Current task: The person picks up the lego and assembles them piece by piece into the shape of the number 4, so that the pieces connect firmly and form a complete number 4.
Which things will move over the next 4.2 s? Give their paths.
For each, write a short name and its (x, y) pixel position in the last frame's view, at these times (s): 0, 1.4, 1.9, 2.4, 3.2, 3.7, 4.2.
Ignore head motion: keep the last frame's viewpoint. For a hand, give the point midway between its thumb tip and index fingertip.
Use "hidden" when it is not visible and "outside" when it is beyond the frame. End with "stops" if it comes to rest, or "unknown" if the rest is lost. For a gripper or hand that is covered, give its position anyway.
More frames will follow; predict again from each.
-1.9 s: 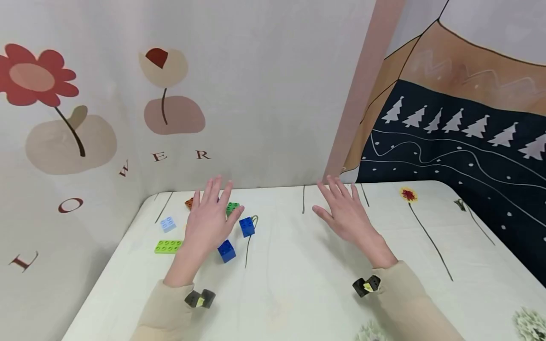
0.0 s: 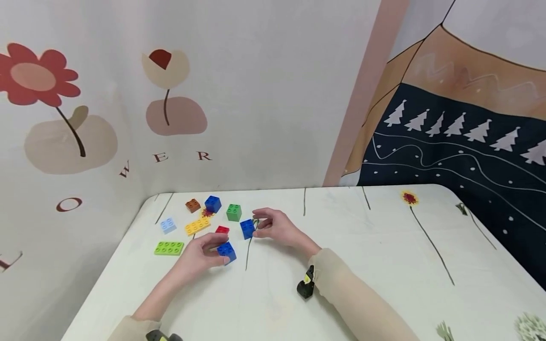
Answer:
dark blue square brick: (227, 252) (228, 251) (238, 245) (252, 239) (279, 227) (289, 229) (292, 230)
dark blue square brick: (247, 228) (264, 237) (285, 238) (294, 238) (295, 239) (295, 242) (294, 243)
left hand: (220, 248) (219, 251) (229, 245) (244, 237) (272, 226) (281, 229) (283, 228)
right hand: (244, 225) (258, 237) (280, 239) (288, 240) stops

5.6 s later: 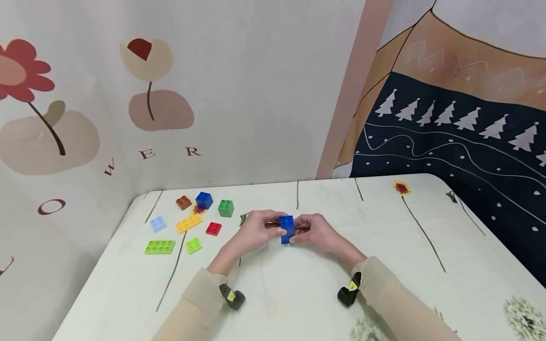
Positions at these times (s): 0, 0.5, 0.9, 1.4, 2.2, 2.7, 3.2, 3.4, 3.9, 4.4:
long lime green plate: (160, 247) (160, 247) (160, 247) (160, 247) (160, 247) (160, 247) (161, 246) (162, 244) (168, 240) (206, 240)
left hand: (280, 225) (276, 222) (241, 217) (191, 212) (161, 237) (156, 243) (157, 247) (156, 245) (165, 241) (203, 240)

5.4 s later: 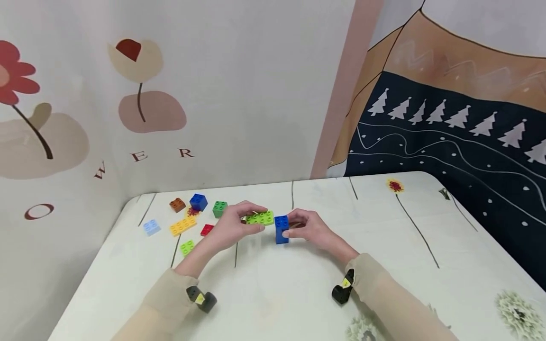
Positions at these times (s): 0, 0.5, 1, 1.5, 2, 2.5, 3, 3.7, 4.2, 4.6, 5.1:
long lime green plate: (260, 219) (268, 220) (274, 219) stops
left hand: (259, 219) (267, 220) (271, 220) (273, 221) (276, 220) (276, 220) (276, 220) (253, 209) (200, 203) (177, 206) (169, 214)

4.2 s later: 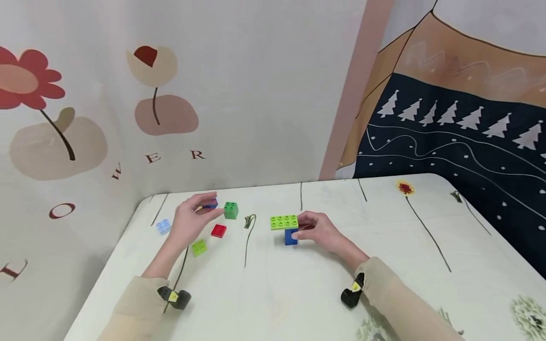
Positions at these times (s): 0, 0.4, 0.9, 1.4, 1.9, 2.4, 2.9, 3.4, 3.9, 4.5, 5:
long yellow plate: (196, 225) (196, 225) (196, 225) (196, 224) (196, 224) (195, 224) (210, 220) (244, 224) (263, 223) (271, 221) (271, 221)
left hand: (211, 204) (189, 206) (181, 214) (186, 222) (187, 225) (187, 226) (204, 222) (238, 225) (260, 223) (268, 221) (269, 220)

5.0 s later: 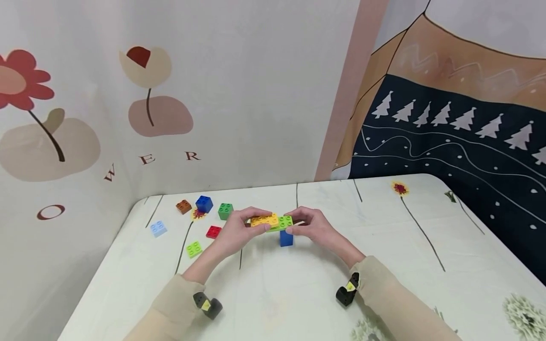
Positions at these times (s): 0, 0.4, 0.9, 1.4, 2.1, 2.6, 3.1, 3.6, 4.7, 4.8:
small lime green square plate: (194, 249) (194, 249) (194, 249) (194, 249) (194, 249) (194, 249) (193, 248) (193, 247) (242, 233) (246, 233)
left hand: (264, 221) (264, 222) (265, 223) (265, 222) (220, 214) (189, 233) (188, 246) (188, 249) (237, 230) (242, 230)

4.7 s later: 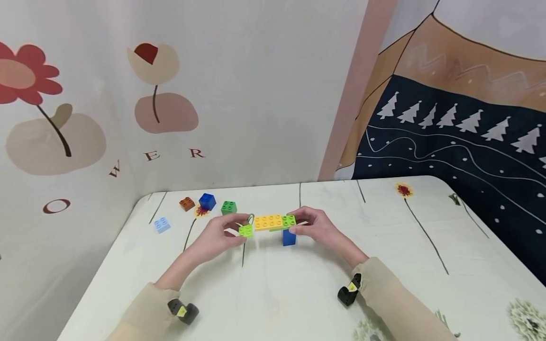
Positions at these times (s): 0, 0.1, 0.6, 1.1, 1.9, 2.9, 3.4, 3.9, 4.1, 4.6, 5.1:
small lime green square plate: (246, 231) (250, 231) (261, 232) (261, 232) (262, 231) hidden hidden hidden hidden hidden (262, 230)
left hand: (240, 229) (245, 228) (256, 224) (259, 225) (258, 223) (259, 221) (259, 221) (258, 221) (259, 221) (258, 220) (244, 213)

